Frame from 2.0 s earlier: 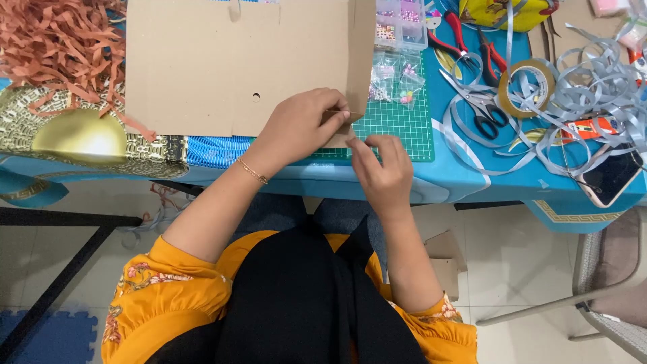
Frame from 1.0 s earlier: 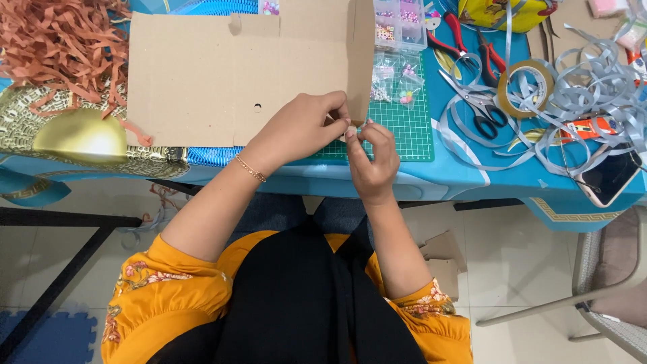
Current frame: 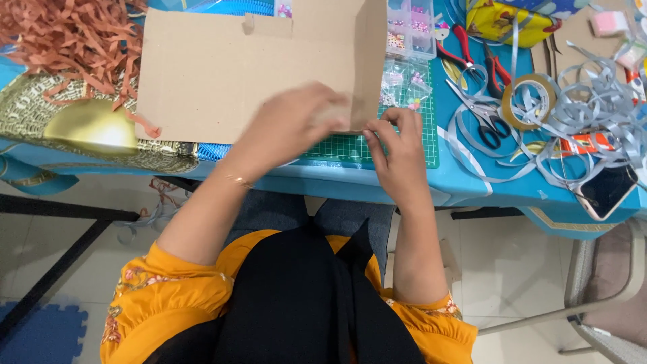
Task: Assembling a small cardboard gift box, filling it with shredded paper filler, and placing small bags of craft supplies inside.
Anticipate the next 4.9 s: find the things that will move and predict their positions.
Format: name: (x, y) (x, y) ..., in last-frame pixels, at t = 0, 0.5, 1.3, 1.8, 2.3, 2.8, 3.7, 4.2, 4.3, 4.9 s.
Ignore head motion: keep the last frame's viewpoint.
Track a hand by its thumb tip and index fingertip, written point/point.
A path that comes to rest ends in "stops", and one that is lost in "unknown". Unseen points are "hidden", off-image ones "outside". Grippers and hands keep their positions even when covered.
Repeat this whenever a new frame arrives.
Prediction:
brown cardboard gift box: (265, 71) (265, 72) (291, 68) (304, 74) (307, 75) (306, 74) (306, 72) (308, 71) (308, 72) (315, 73)
left hand: (341, 121)/(342, 106) (249, 146)/(252, 124) (306, 116)/(302, 118) (318, 119)/(312, 119) (320, 127)/(315, 126) (318, 122)/(316, 121) (324, 132)/(320, 123) (313, 140)/(314, 126) (312, 138)/(314, 124) (305, 132)/(310, 124)
right hand: (370, 129)/(367, 130) (310, 135)/(306, 119) (316, 131)/(312, 133) (319, 134)/(317, 139) (328, 134)/(323, 142) (327, 132)/(323, 132) (327, 131)/(333, 123) (327, 140)/(330, 128) (328, 138)/(333, 129) (326, 135)/(333, 133)

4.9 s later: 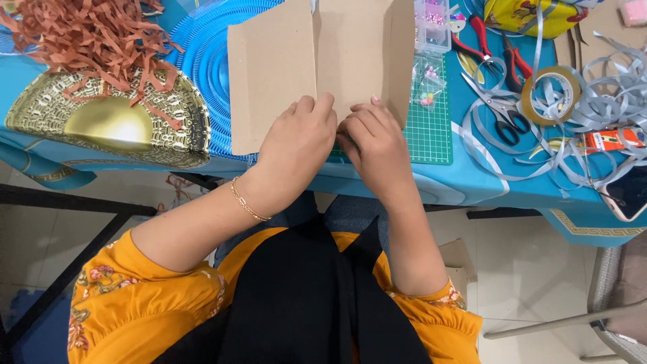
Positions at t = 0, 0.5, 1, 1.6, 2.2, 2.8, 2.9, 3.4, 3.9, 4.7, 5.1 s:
brown cardboard gift box: (321, 69) (323, 67) (326, 70) (329, 74) (348, 58) (301, 77) (298, 73) (306, 82) stops
left hand: (312, 129)/(317, 121) (329, 109)/(320, 119) (326, 116)/(319, 124) (335, 117)/(328, 134) (256, 52)/(274, 45) (325, 132)/(319, 126) (316, 135)/(313, 132) (305, 138)/(303, 133) (300, 151)/(304, 142) (308, 152)/(307, 150) (319, 162)/(312, 152)
right hand: (334, 132)/(340, 130) (340, 126)/(344, 124) (338, 128)/(344, 132) (420, 66)/(427, 48) (416, 109)/(408, 86) (311, 184)/(315, 158) (337, 189)/(334, 170) (321, 161)/(314, 160) (317, 153)/(319, 156) (318, 149)/(321, 156) (316, 150)/(319, 149)

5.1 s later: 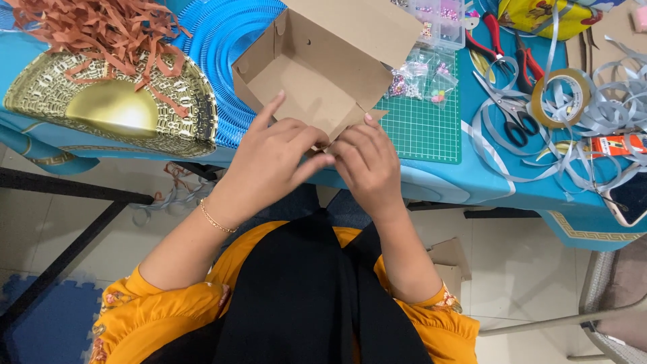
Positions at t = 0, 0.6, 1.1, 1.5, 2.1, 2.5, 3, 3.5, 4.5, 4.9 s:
brown cardboard gift box: (323, 71) (342, 71) (335, 63) (337, 67) (337, 74) (333, 72) (327, 76) (325, 73) (334, 78) (329, 80)
left hand: (331, 156)/(324, 146) (320, 145)/(310, 144) (379, 104)/(354, 100) (359, 105)/(346, 120) (357, 112)/(353, 122) (354, 113)/(350, 120) (350, 137)/(349, 117) (353, 130)/(344, 125) (249, 24)/(286, 18) (290, 53)/(289, 19)
right hand: (328, 144)/(332, 143) (335, 138)/(336, 134) (372, 132)/(378, 113) (368, 123)/(368, 126) (360, 129)/(364, 137) (358, 130)/(359, 132) (366, 127)/(363, 106) (370, 123)/(359, 114) (400, 76)/(412, 24) (387, 70)/(374, 39)

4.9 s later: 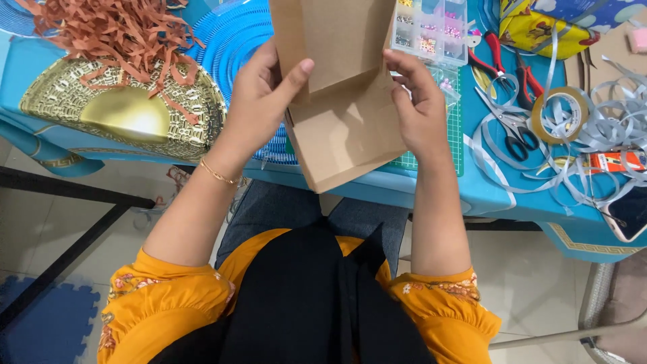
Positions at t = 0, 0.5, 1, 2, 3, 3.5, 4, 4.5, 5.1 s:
brown cardboard gift box: (342, 91) (357, 106) (354, 114) (380, 109) (391, 114) stops
left hand: (307, 65)/(307, 34) (346, 109)/(336, 49) (339, 110)/(341, 62) (317, 125)/(301, 132) (339, 127)/(323, 144) (322, 130)/(329, 132) (327, 130)/(332, 117) (328, 154)/(346, 122) (334, 117)/(327, 81)
right hand: (397, 83)/(386, 54) (394, 59)/(390, 40) (369, 94)/(366, 96) (350, 140)/(338, 148) (329, 143)/(327, 144) (330, 149)/(329, 157) (328, 150)/(331, 162) (338, 144)/(343, 141) (341, 154)/(338, 156)

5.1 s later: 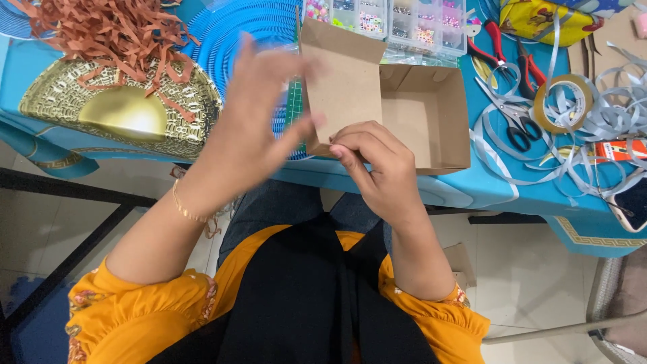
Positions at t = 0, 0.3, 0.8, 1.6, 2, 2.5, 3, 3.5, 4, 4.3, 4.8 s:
brown cardboard gift box: (384, 103) (374, 102) (329, 106) (341, 89) (339, 90) (335, 87) (333, 89) (326, 77) (330, 61) stops
left hand: (325, 112)/(316, 75) (301, 61)/(295, 18) (402, 22)/(420, 10) (429, 111)/(403, 87) (413, 89)/(410, 81) (403, 82)/(402, 81) (408, 103)/(408, 101) (410, 87)/(398, 91) (392, 89)/(381, 95) (383, 94)/(368, 101) (363, 93)/(363, 98)
right hand: (334, 150)/(331, 152) (310, 164)/(304, 149) (410, 88)/(404, 73) (444, 92)/(444, 74) (436, 89)/(437, 77) (423, 91)/(429, 77) (435, 93)/(440, 92) (403, 97)/(422, 82) (390, 97)/(406, 83) (380, 103)/(398, 85) (391, 100)/(390, 87)

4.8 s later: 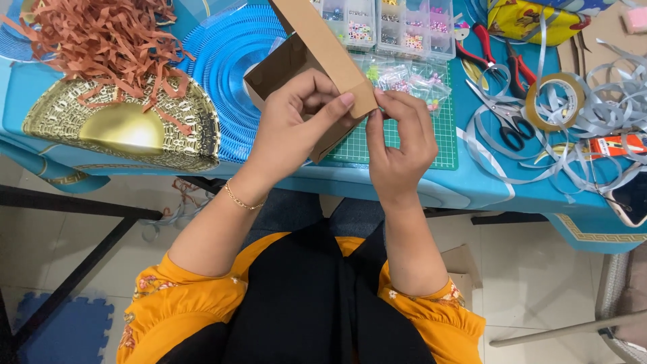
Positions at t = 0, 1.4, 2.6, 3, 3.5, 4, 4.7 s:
brown cardboard gift box: (313, 69) (302, 72) (332, 65) (351, 81) (332, 93) (365, 77) (367, 74)
left hand: (349, 99)/(350, 104) (349, 105)/(352, 103) (353, 98)/(355, 103) (276, 71)/(277, 50) (265, 99)/(275, 67) (310, 69)/(315, 45) (302, 77)/(319, 53)
right hand: (378, 105)/(376, 92) (367, 101)/(364, 100) (357, 104)/(384, 71) (407, 100)/(416, 73) (377, 88)/(388, 75) (438, 47)/(402, 37) (456, 99)/(429, 64)

